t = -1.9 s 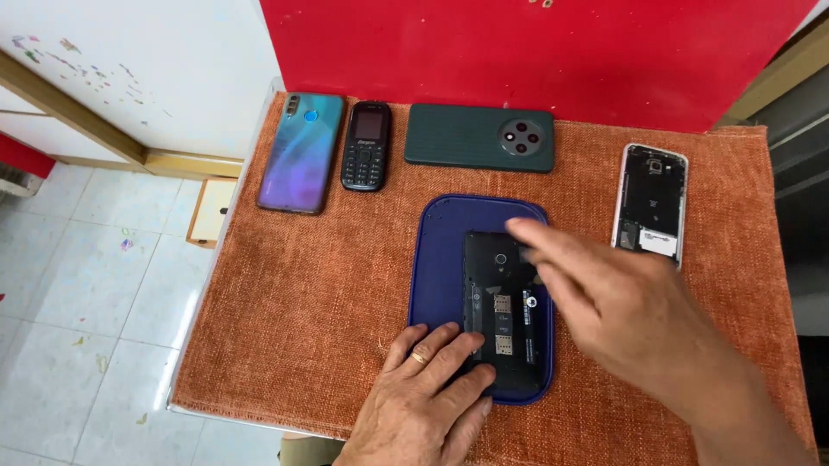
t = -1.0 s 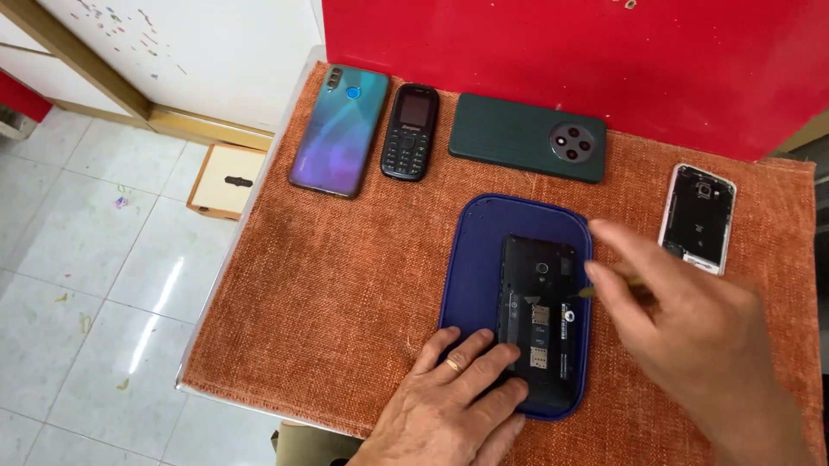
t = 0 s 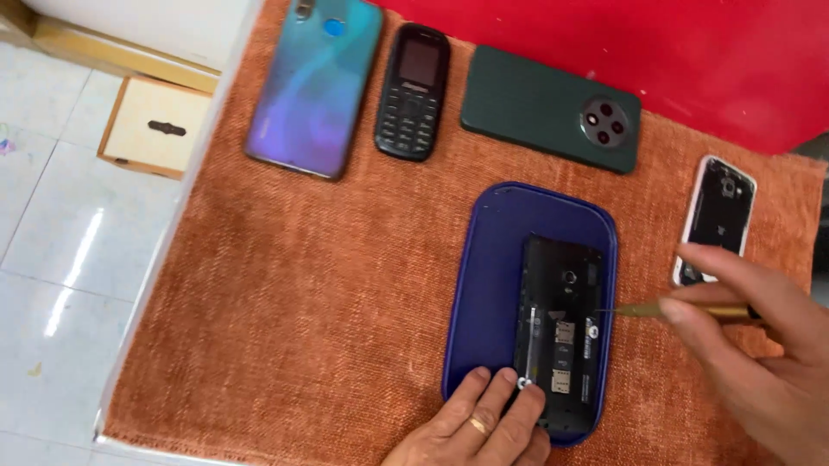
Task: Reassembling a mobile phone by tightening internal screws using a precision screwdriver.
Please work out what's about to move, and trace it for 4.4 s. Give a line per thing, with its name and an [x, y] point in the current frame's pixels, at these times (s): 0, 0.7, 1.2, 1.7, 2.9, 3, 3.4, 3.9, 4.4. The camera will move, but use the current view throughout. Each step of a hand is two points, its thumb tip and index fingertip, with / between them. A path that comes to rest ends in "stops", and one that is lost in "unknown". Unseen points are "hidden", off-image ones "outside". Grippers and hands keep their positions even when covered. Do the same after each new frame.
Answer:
gold precision screwdriver: [686, 311] [715, 307] [741, 304] [654, 247] [715, 444] [719, 442] [716, 441] [719, 442] [747, 462]
left hand: [547, 450]/[539, 432] [475, 400]/[498, 374] [515, 413]/[491, 416] [517, 417]/[492, 414] outside/[628, 428] outside/[628, 428] outside/[626, 421] [608, 462]/[617, 397] [608, 464]/[617, 402]
right hand: [669, 315]/[681, 246] [699, 304]/[707, 235] [727, 287]/[781, 232] [648, 236]/[692, 187] [718, 442]/[758, 404] [718, 442]/[757, 403] [716, 437]/[750, 398] [718, 443]/[753, 402] [741, 446]/[807, 430]

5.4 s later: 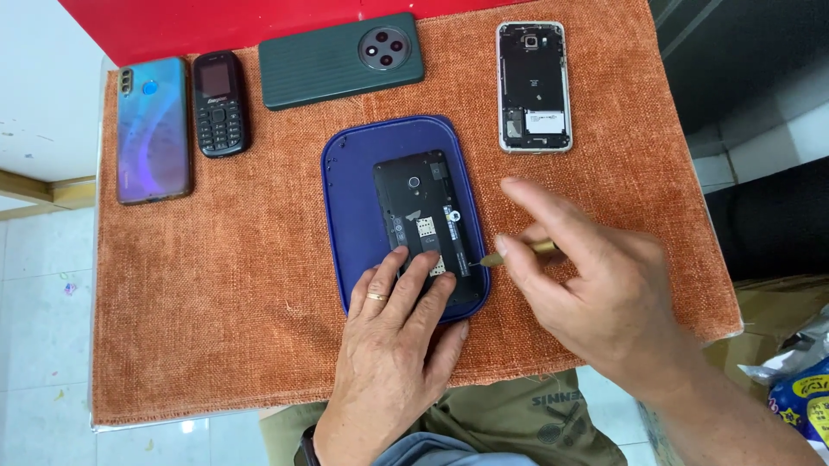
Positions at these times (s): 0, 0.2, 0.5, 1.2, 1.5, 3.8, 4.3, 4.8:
gold precision screwdriver: [528, 249] [528, 246] [541, 239] [537, 237] [538, 237] hidden hidden [473, 255]
left hand: [466, 324]/[451, 280] [466, 325]/[451, 279] [464, 325]/[451, 278] [466, 325]/[450, 279] [467, 325]/[453, 268] [376, 398]/[388, 419] [423, 352]/[419, 323] [422, 358]/[420, 325]
right hand: [504, 236]/[509, 185] [500, 242]/[510, 182] [533, 227]/[545, 169] [532, 224]/[542, 175] [533, 224]/[543, 177] [456, 253]/[440, 205] [462, 258]/[440, 218] [479, 254]/[424, 217]

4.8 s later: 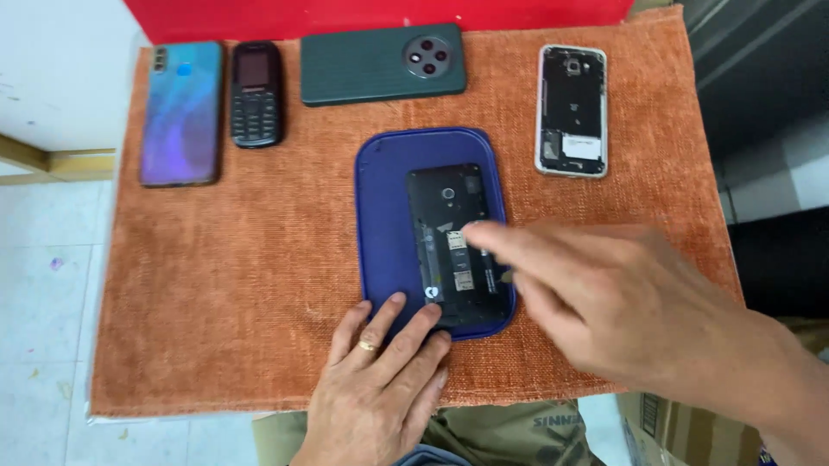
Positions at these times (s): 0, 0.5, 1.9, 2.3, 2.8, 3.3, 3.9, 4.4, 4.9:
gold precision screwdriver: [517, 276] hidden [488, 182] [416, 167] [425, 169] [487, 217] [475, 238] [482, 204] [476, 202]
right hand: [521, 274]/[472, 233] [487, 259]/[485, 229] [473, 187]/[478, 125] [406, 165]/[403, 111] [415, 168]/[421, 113] [477, 192]/[489, 142] [462, 212]/[459, 171] [472, 178]/[491, 126] [461, 181]/[475, 127]

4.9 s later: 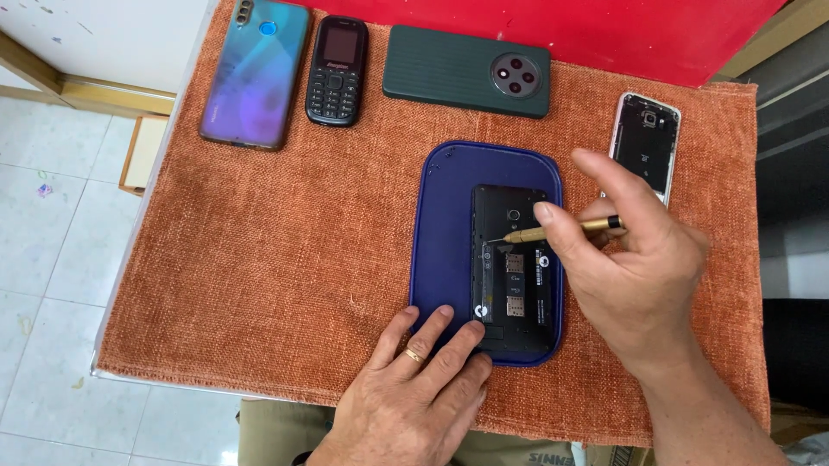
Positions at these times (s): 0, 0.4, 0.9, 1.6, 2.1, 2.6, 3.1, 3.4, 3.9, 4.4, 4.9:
gold precision screwdriver: [557, 230] [550, 232] [568, 234] [562, 239] [560, 238] [557, 238] [562, 239] [564, 241] [504, 227] hidden hidden
right hand: [545, 206]/[579, 157] [536, 208]/[566, 160] [560, 222]/[598, 170] [563, 235]/[591, 182] [559, 234]/[588, 181] [556, 233]/[584, 184] [561, 234]/[588, 187] [559, 239]/[588, 189] [495, 239]/[464, 180] [500, 224]/[463, 183] [499, 224]/[464, 173]

